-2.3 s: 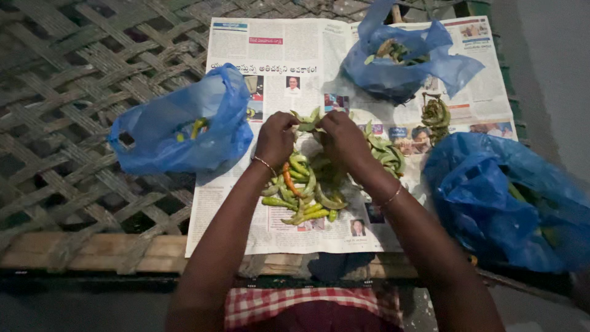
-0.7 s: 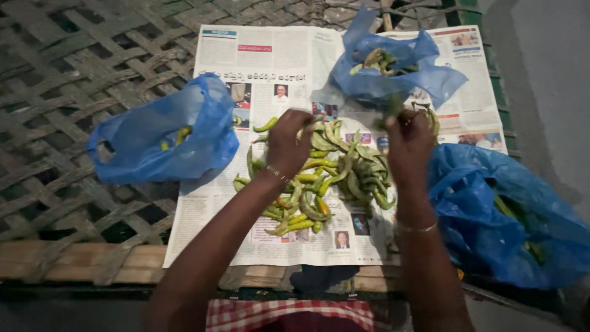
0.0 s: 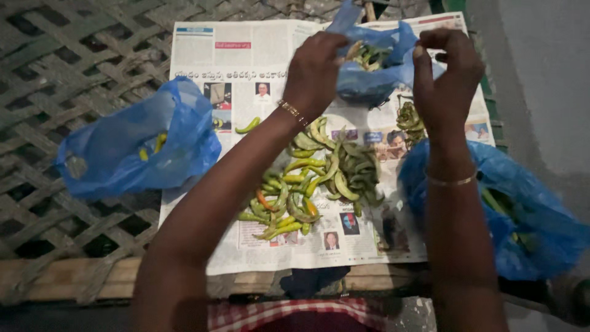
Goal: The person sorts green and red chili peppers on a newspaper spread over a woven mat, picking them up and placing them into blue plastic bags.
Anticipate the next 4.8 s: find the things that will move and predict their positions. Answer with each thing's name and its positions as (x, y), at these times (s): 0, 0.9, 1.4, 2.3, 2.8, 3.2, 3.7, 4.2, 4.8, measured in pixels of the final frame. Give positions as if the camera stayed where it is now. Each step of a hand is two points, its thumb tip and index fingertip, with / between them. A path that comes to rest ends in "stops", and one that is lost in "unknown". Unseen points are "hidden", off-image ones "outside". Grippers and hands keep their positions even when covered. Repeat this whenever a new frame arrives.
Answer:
left hand: (333, 61)/(344, 43) (247, 161)/(257, 146) (244, 145)/(245, 137) (239, 136)/(235, 130) (240, 138)/(237, 134) (246, 143)/(245, 142) (251, 149)/(248, 142) (356, 69)/(354, 61) (308, 133)/(312, 127)
right hand: (422, 51)/(425, 45) (276, 148)/(275, 138) (325, 161)/(326, 145) (264, 169)/(261, 160) (358, 73)/(353, 62) (309, 141)/(301, 133) (287, 165)/(286, 153) (401, 46)/(406, 37) (358, 137)/(355, 129)

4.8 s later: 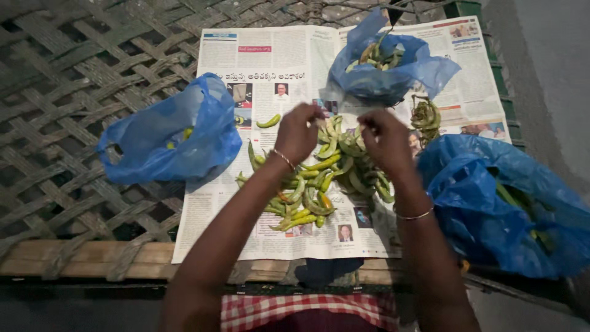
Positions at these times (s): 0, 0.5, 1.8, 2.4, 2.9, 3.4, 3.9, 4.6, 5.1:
orange chili pepper: (270, 182) (270, 182) (270, 182) hidden hidden hidden (296, 152) (306, 158) (248, 195)
heap of green chilies and bean pods: (321, 175) (321, 175) (315, 179) (317, 183) (300, 186) (301, 177) (309, 169) (322, 171) (320, 171)
left hand: (316, 123)/(320, 118) (324, 171)/(329, 148) (335, 202)/(348, 166) (320, 167)/(338, 150) (280, 182)/(291, 172) (285, 147)/(280, 142) (297, 163)/(295, 138) (304, 174)/(306, 156) (277, 148)/(282, 151)
right hand: (365, 128)/(362, 119) (339, 159)/(339, 147) (366, 204)/(362, 158) (333, 183)/(338, 147) (312, 205)/(301, 189) (278, 233)/(264, 215) (314, 187)/(311, 166) (355, 165)/(356, 147) (358, 158)/(358, 149)

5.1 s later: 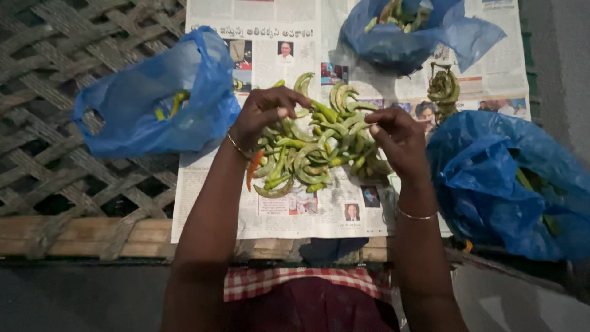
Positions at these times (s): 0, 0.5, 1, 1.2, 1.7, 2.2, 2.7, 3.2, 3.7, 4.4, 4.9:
blue plastic bag of bean pods: (400, 28) (400, 28) (400, 28) (400, 28) (400, 28) (400, 28) (400, 28) (400, 28) (427, 5) (417, 2) outside
curved pale green bean pod: hidden hidden hidden hidden (356, 144) (366, 108) (357, 111) (413, 69) hidden hidden hidden
left hand: (287, 116)/(290, 119) (293, 113)/(298, 111) (302, 140)/(295, 138) (317, 151)/(311, 143) (303, 139)/(306, 134) (315, 133)/(312, 123) (315, 115)/(319, 109) (359, 97)/(358, 87) outside outside unknown
right hand: (372, 129)/(372, 120) (292, 207)/(275, 197) (290, 211)/(281, 195) (290, 207)/(282, 193) (353, 141)/(350, 142) (366, 123)/(363, 117) (357, 130)/(356, 119) (413, 83)/(414, 79) outside outside outside

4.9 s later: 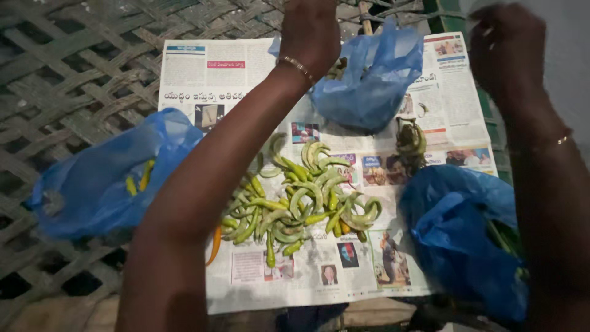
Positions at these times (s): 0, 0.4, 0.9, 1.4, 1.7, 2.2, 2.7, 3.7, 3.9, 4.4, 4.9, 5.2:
blue plastic bag of bean pods: (364, 81) (361, 81) (347, 97) (347, 97) (347, 97) (347, 97) (347, 97) (357, 88) (363, 83) (358, 91) (354, 91) (359, 87)
right hand: (475, 33)/(470, 28) (352, 115)/(347, 100) (402, 156)/(410, 148) (320, 178)/(319, 172) (305, 192)/(300, 169) (315, 180)/(316, 174) (362, 121)/(366, 116) (381, 89)/(382, 73) (383, 115)/(393, 102) (398, 117)/(401, 113) (432, 109)/(434, 92) (429, 79)/(420, 73)

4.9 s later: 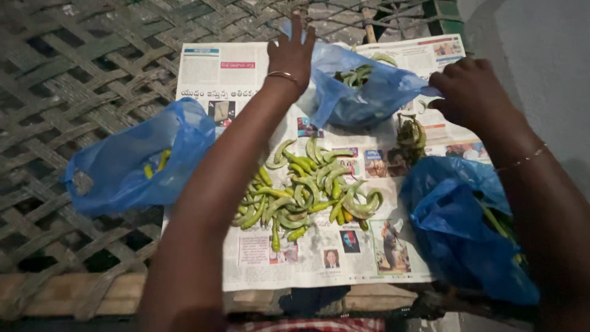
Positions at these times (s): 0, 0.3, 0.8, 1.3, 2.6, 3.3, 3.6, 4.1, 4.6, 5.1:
left hand: (300, 60)/(310, 27) (327, 76)/(337, 63) (330, 91)/(334, 84) (260, 135)/(259, 130) (268, 170)/(274, 166) (336, 95)/(340, 92) (347, 82)/(353, 77) outside outside outside
right hand: (435, 101)/(437, 85) (430, 69)/(421, 64) (405, 78)/(404, 52) (361, 138)/(360, 127) (316, 147)/(316, 142) (388, 79)/(385, 77) (386, 85)/(378, 81) (310, 83)/(311, 75) (307, 114)/(309, 108) (288, 142)/(289, 131)

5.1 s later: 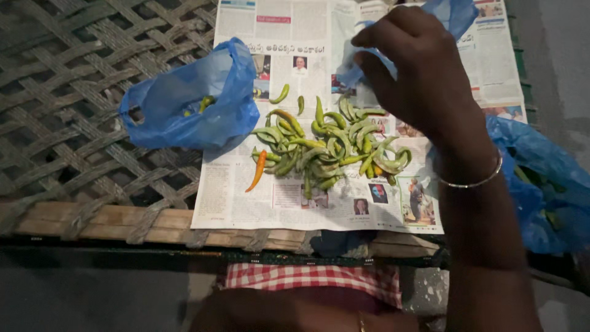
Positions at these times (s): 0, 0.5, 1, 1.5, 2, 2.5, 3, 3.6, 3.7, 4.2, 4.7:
blue plastic bag of bean pods: (369, 57) (369, 57) (369, 57) (369, 57) (369, 57) (369, 57) (369, 57) (369, 57) (369, 57) (474, 14) (454, 21)
curved pale green bean pod: hidden hidden hidden (334, 140) (442, 28) hidden hidden hidden hidden hidden hidden
curved pale green bean pod: hidden hidden hidden hidden hidden hidden hidden (341, 111) (355, 96) hidden hidden
left hand: (386, 289)/(396, 280) (274, 129)/(284, 122) (265, 134)/(269, 133) (288, 129)/(292, 120) (388, 52)/(394, 40) (386, 43)/(405, 13) (345, 120)/(354, 112) (322, 114)/(331, 102) (335, 100)/(340, 95) (397, 47)/(407, 36) (393, 29)/(404, 2)
right hand: (359, 60)/(363, 46) (355, 142)/(345, 127) (348, 148)/(344, 135) (340, 150)/(343, 139) (445, 34)/(449, 25) (442, 44)/(442, 23) (373, 127)/(368, 109) (383, 127)/(379, 113) (383, 128)/(380, 114) (392, 118)/(390, 103) (386, 113)/(387, 103)

